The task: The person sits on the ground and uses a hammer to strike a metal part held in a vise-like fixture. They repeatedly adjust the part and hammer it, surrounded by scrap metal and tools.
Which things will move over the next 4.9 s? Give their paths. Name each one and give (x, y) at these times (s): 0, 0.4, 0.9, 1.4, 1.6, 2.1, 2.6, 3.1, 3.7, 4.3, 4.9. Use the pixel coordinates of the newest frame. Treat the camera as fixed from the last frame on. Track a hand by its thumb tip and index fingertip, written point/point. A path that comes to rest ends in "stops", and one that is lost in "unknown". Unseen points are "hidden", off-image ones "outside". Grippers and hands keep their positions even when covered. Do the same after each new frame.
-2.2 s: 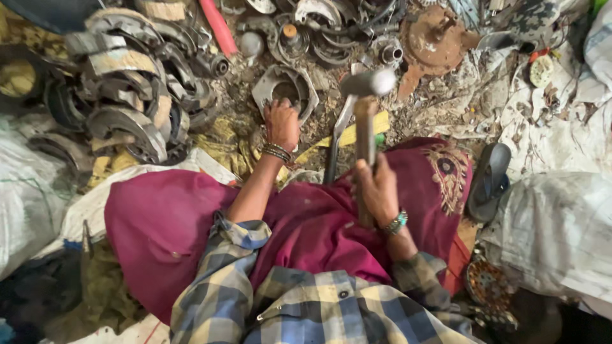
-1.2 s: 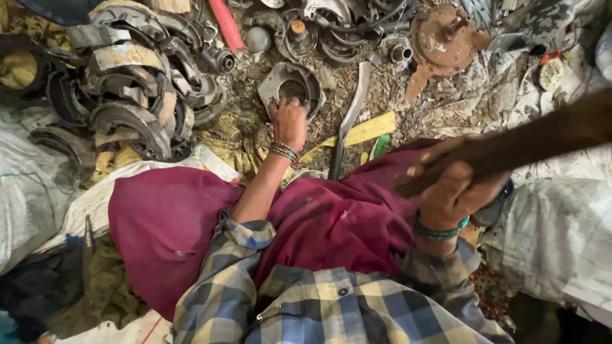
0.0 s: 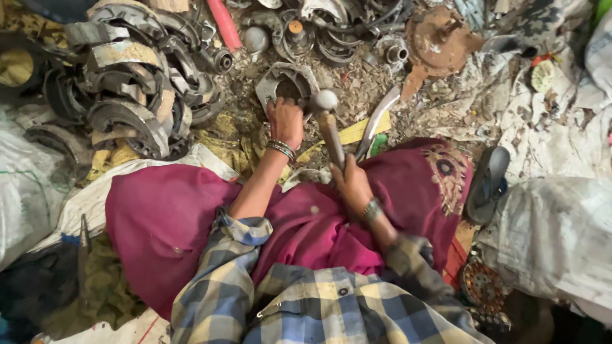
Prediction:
wooden-handled hammer: (331, 137) (440, 114) (347, 136) (345, 144) (345, 142) (341, 144) (343, 144) (433, 113) (374, 109) (348, 143) (349, 131)
curved metal brake shoe: (294, 76) (297, 79) (296, 74) (294, 98) (306, 111) (293, 84) (304, 90) (308, 95) (307, 94) (298, 86) (304, 86)
left hand: (299, 117)/(299, 118) (299, 115)/(301, 109) (297, 115)/(299, 114) (306, 93)/(297, 88) (311, 83)/(303, 84) (305, 117)/(293, 93) (297, 121)/(299, 106) (299, 115)/(300, 116) (295, 118)/(298, 117) (297, 112)/(295, 111) (300, 121)/(295, 118)
right hand: (328, 161)/(342, 155) (410, 162)/(410, 151) (342, 162)/(350, 162) (343, 162)/(347, 166) (340, 164)/(346, 166) (339, 166)/(348, 166) (338, 161)/(341, 153) (398, 162)/(401, 143) (367, 137)/(367, 136) (345, 162)/(350, 159) (342, 151)/(349, 144)

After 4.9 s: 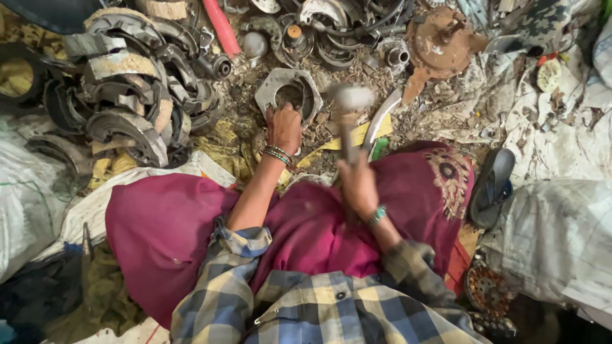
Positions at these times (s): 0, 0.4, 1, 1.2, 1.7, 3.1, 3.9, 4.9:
wooden-handled hammer: (348, 139) (409, 126) (354, 148) (419, 126) (340, 161) (394, 141) (383, 146) (353, 148)
left hand: (300, 128)/(295, 126) (302, 128)/(299, 113) (295, 123)/(295, 121) (302, 128)/(301, 118) (296, 122)/(295, 121) (302, 128)/(300, 123) (301, 127)/(300, 114) (300, 130)/(307, 125)
right hand: (341, 159)/(349, 152) (396, 161)/(394, 151) (352, 169)/(357, 166) (397, 163)/(397, 149) (337, 177)/(347, 169) (361, 162)/(368, 157) (357, 165)/(369, 151) (348, 166)/(351, 169)

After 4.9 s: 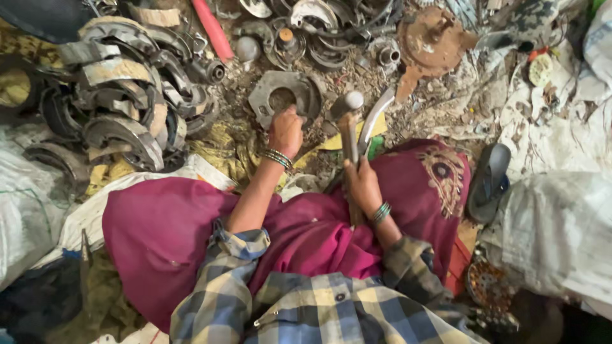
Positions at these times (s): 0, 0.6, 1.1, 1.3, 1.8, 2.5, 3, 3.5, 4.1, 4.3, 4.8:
wooden-handled hammer: (351, 143) (434, 121) (433, 92) (420, 83) (407, 94) stops
curved metal brake shoe: (308, 96) (310, 95) (311, 96) (316, 97) (331, 91) (356, 111) (291, 97) (270, 86) (275, 91) (275, 94) (281, 89)
curved machete blade: (370, 124) (370, 124) (370, 124) (370, 124) (370, 124) (370, 124) (374, 128) (376, 123) (341, 145) (338, 113) (326, 99)
left hand: (297, 127)/(304, 122) (297, 126)/(297, 107) (305, 122)/(307, 102) (308, 119)/(305, 102) (325, 115)/(325, 104) (344, 143)/(340, 119) (290, 107)/(284, 92) (274, 104)/(263, 87) (274, 103)/(265, 99) (273, 105)/(266, 99) (278, 101)/(274, 92)
right hand: (346, 161)/(349, 164) (448, 103)/(440, 110) (445, 101)/(426, 98) (442, 105)/(439, 97) (362, 120)/(356, 111) (356, 123)/(360, 106) (357, 145)/(370, 148) (357, 143)/(380, 134) (334, 169)/(344, 148) (332, 166)/(352, 135) (330, 148)/(331, 142)

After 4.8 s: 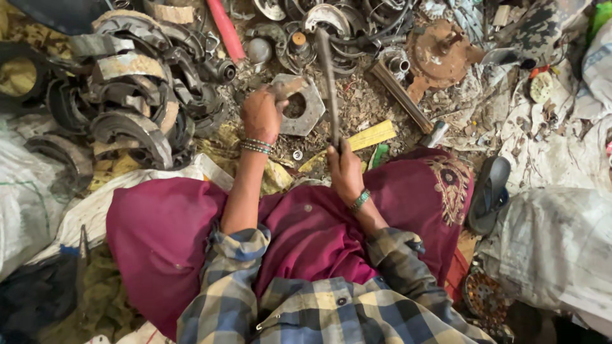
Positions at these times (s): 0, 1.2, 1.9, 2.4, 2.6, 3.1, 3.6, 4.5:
curved metal brake shoe: (287, 90) (306, 113) (297, 97) (284, 96) (296, 98) (306, 103) (301, 108) (302, 114)
curved machete blade: (332, 103) (337, 103) (334, 102) (325, 105) (325, 104) (325, 106) (329, 103) (359, 98)
left hand: (283, 102)/(279, 93) (298, 115)/(293, 116) (309, 112)/(295, 96) (287, 93)/(263, 73) (290, 94)/(278, 85) (305, 105)/(294, 102) (282, 90)/(282, 116) (288, 97)/(282, 119)
right hand: (333, 152)/(334, 146) (335, 136)/(343, 134) (338, 141)/(343, 142) (329, 142)/(337, 140) (327, 146)/(337, 143) (328, 145)/(337, 143) (329, 150)/(335, 146) (342, 148)/(345, 142)

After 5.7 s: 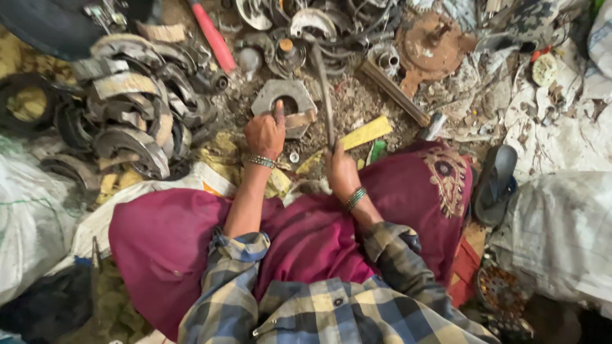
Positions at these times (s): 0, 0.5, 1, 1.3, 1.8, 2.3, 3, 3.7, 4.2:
curved metal brake shoe: (295, 120) (290, 117) (288, 112) (289, 115) (291, 111) (286, 107) (286, 109) (286, 109) (291, 112)
curved machete blade: (326, 103) (338, 110) (328, 112) (391, 129) (377, 119) (327, 114) (323, 116) (324, 115) (338, 99)
left hand: (278, 99)/(271, 122) (275, 97)/(266, 123) (271, 95)/(267, 121) (273, 98)/(268, 120) (275, 97)/(267, 122) (281, 96)/(262, 97) (286, 110)/(275, 102) (276, 115)/(277, 103) (282, 117)/(282, 115)
right hand: (324, 148)/(332, 141) (329, 144)/(332, 142) (327, 153)/(333, 149) (343, 150)/(347, 149) (332, 148)/(339, 140) (324, 151)/(331, 152) (320, 158)/(328, 153) (321, 158)/(328, 152) (326, 152)/(332, 146)

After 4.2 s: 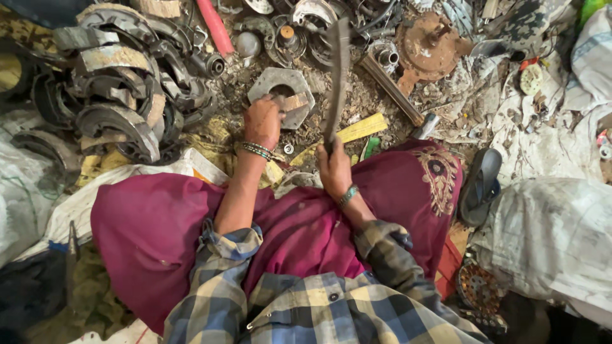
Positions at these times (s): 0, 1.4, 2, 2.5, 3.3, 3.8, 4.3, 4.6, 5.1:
curved machete blade: (338, 94) (343, 102) (328, 94) (394, 128) (355, 80) (355, 93) (326, 98) (424, 128) (427, 95)
right hand: (322, 147)/(328, 141) (325, 145)/(327, 141) (321, 148)/(327, 142) (332, 141)/(336, 138) (340, 142)/(346, 140) (341, 145)/(346, 142) (322, 144)/(331, 138) (347, 141)/(351, 140) (348, 134)/(347, 134)

